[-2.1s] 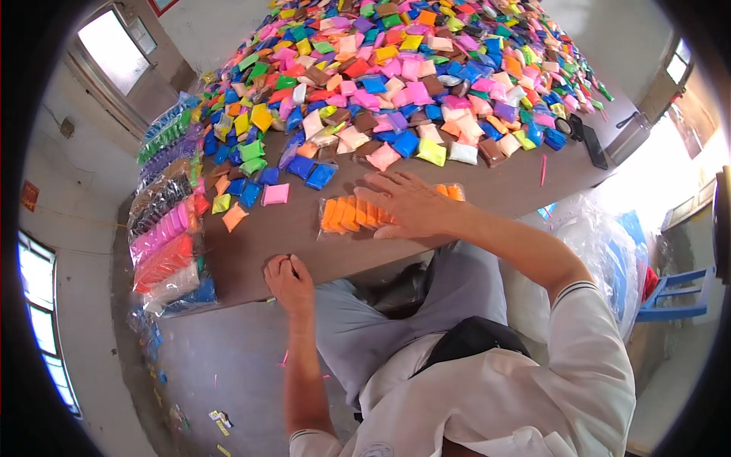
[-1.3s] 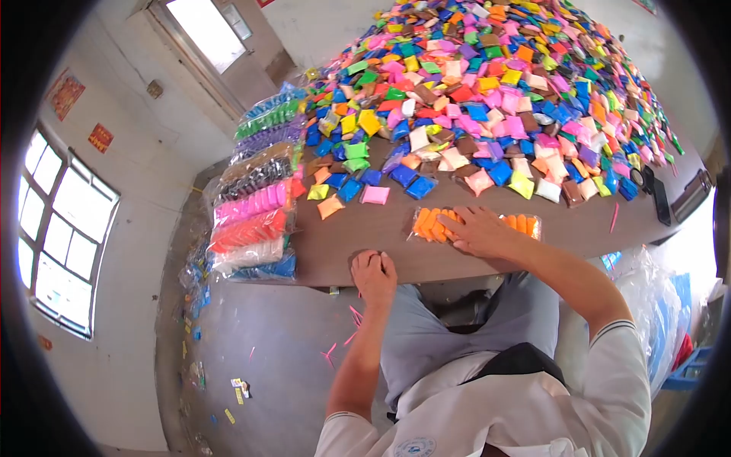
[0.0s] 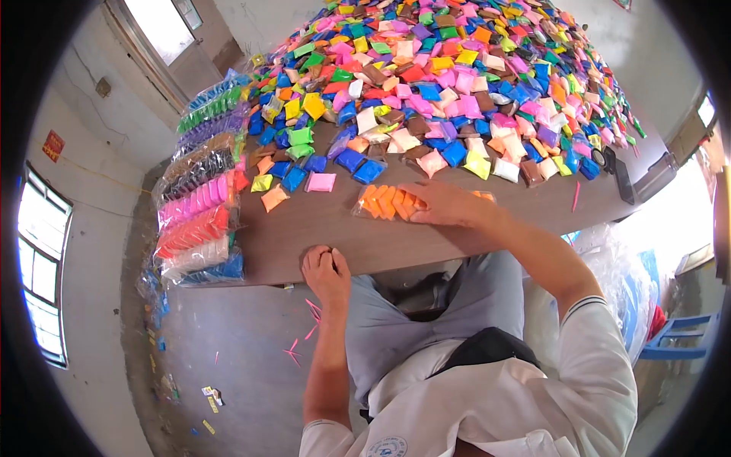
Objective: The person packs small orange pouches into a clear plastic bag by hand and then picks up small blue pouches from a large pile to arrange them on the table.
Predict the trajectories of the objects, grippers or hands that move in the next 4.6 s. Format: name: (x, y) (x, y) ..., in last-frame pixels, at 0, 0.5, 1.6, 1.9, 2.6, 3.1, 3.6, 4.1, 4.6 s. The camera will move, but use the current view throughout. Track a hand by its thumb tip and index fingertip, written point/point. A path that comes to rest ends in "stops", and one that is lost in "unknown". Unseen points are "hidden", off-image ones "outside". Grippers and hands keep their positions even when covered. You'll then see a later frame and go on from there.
clear bag of orange pouches: (423, 205) (373, 179) (198, 115) (186, 122) (206, 126) stops
left hand: (335, 253)/(332, 257) (355, 289)/(350, 295) (341, 308)/(337, 309) (338, 307)/(333, 306) (347, 306)/(344, 305) (365, 301)/(362, 301) (433, 303)/(427, 302) (400, 262)/(392, 265) (364, 228)/(357, 235)
right hand: (414, 220)/(402, 186) (369, 196)/(359, 159) (189, 126)/(187, 105) (183, 135)/(180, 119) (420, 215)/(420, 209) (435, 216)/(438, 213) (439, 218)/(446, 224) stops

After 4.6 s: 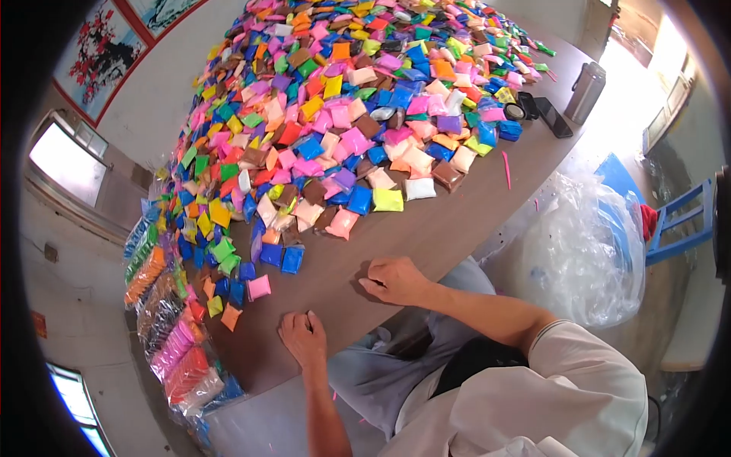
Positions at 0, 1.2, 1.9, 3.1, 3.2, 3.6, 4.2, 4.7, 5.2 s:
small blue pouch: (292, 259) (292, 259) (292, 263) (319, 313) (320, 312) (321, 312) (321, 310) (316, 308) (316, 306)
right hand: (365, 284)/(379, 283) (369, 278)/(359, 270) (294, 265)/(295, 244) (318, 309)/(318, 304) (321, 309)/(319, 303) (315, 312)/(311, 303) (323, 315)/(316, 307) (314, 309)/(314, 302) (321, 309)/(318, 300)

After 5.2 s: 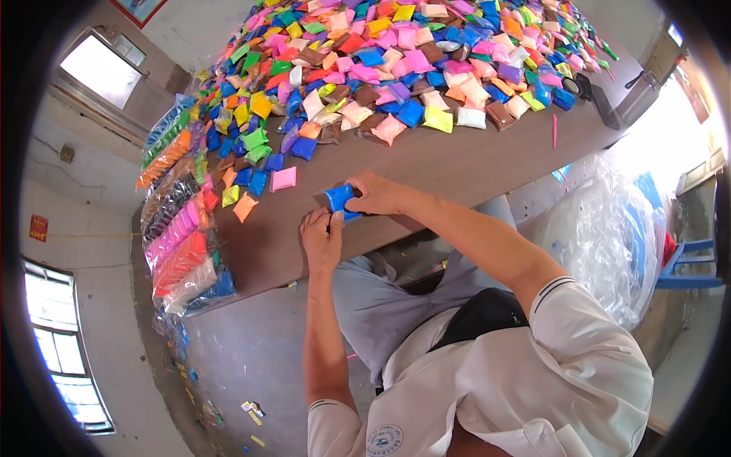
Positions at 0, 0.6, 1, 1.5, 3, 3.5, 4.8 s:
small blue pouch: (343, 201) (341, 178) (305, 202) (288, 212) stops
small blue pouch: (410, 113) (410, 113) (410, 113) (410, 113) (349, 186) (333, 209) (335, 207)
right hand: (347, 207)/(345, 198) (339, 187)/(343, 187) (307, 208)/(307, 186) (305, 193)/(310, 186) (358, 187)/(353, 169) (340, 209)/(330, 199) (340, 216)/(332, 207)

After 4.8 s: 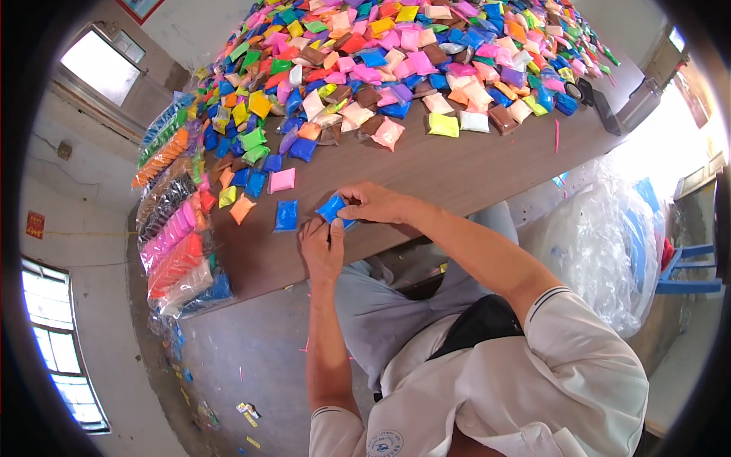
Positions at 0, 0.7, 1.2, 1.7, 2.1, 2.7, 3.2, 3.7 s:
small blue pouch: (335, 210) (329, 197) (308, 209) stops
small blue pouch: (439, 81) (439, 81) (439, 81) (439, 81) (439, 81) (436, 82) (434, 83) (432, 100)
right hand: (341, 219)/(332, 210) (330, 199)/(331, 177) (308, 212)/(304, 193) (308, 218)/(302, 193) (331, 181)/(328, 168) (417, 90)/(415, 85) (439, 92)/(437, 76) (439, 108)/(426, 90)

